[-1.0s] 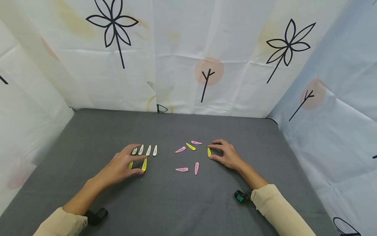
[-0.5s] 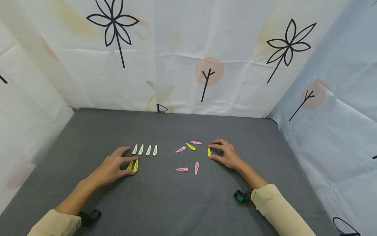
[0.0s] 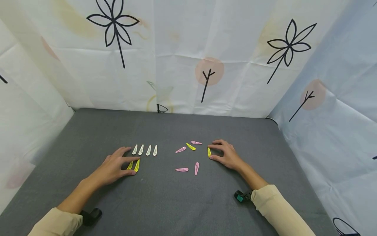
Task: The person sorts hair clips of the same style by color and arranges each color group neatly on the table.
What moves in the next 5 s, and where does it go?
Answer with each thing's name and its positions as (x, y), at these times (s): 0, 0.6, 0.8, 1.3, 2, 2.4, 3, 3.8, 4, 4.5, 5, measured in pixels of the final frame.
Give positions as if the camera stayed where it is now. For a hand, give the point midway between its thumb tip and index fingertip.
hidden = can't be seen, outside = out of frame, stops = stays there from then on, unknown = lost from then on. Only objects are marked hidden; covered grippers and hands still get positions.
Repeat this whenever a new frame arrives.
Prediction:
yellow hair clip: (191, 147) (191, 147) (191, 147) (191, 147) (191, 147) (191, 147) (191, 147) (192, 146) (191, 146) (189, 146) (178, 148)
left hand: (136, 167) (136, 167) (136, 167) (142, 163) (181, 153) (188, 152) (191, 149) (191, 147) (191, 147) (190, 146) (178, 149)

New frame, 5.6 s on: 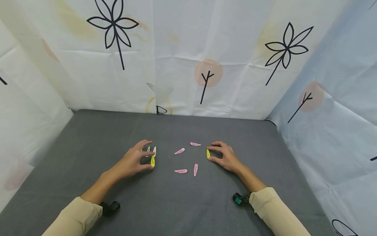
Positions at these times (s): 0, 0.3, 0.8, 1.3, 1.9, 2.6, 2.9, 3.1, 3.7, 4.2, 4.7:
yellow hair clip: (153, 161) (146, 166) stops
yellow hair clip: (208, 154) (208, 154) (208, 154) (208, 154) (208, 154) (178, 157) (165, 161) (158, 164) (151, 167) stops
left hand: (153, 162) (146, 167) stops
right hand: (208, 154) (208, 154) (208, 154) (208, 154) (206, 154) (177, 158) (163, 163) (156, 166) (149, 168) stops

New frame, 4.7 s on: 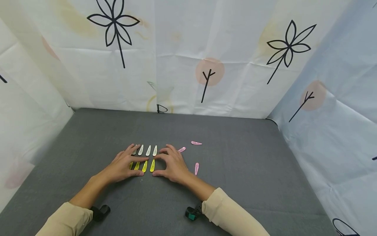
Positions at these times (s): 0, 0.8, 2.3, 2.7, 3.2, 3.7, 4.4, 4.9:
left hand: (145, 167) (145, 168) (149, 168) (171, 177) (177, 176) (182, 173) (183, 172) (177, 171)
right hand: (152, 167) (195, 150) (195, 143) stops

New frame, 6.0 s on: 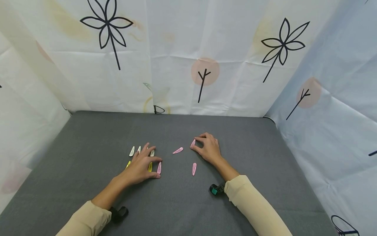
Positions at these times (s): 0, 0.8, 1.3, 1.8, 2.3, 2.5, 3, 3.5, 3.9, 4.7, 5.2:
pink hair clip: (193, 143) (193, 143) (193, 143) (193, 143) (193, 143) (193, 143) (193, 143) (193, 143) (193, 143) (182, 156) (173, 167)
pink hair clip: (178, 151) (179, 151) (178, 150) (178, 150) (176, 153) (171, 157) (165, 166) stops
left hand: (160, 170) (175, 158) (176, 151) (178, 151) (176, 154) (172, 157) (165, 167) stops
right hand: (192, 143) (192, 143) (192, 143) (192, 143) (192, 143) (192, 143) (192, 143) (192, 143) (192, 144) (180, 156) (171, 168)

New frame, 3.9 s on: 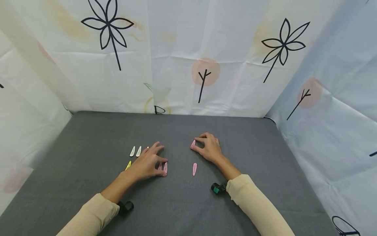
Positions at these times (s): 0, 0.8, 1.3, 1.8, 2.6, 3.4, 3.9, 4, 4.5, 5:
pink hair clip: (193, 144) (183, 156) (173, 167) stops
pink hair clip: (194, 169) (194, 169) (194, 169) (194, 169) (194, 169) (195, 169) (194, 169) (195, 169) (194, 169) (186, 167)
right hand: (192, 144) (181, 156) (171, 168) (170, 169) (184, 165) (198, 174) (195, 171) (194, 171) (193, 170) (185, 168)

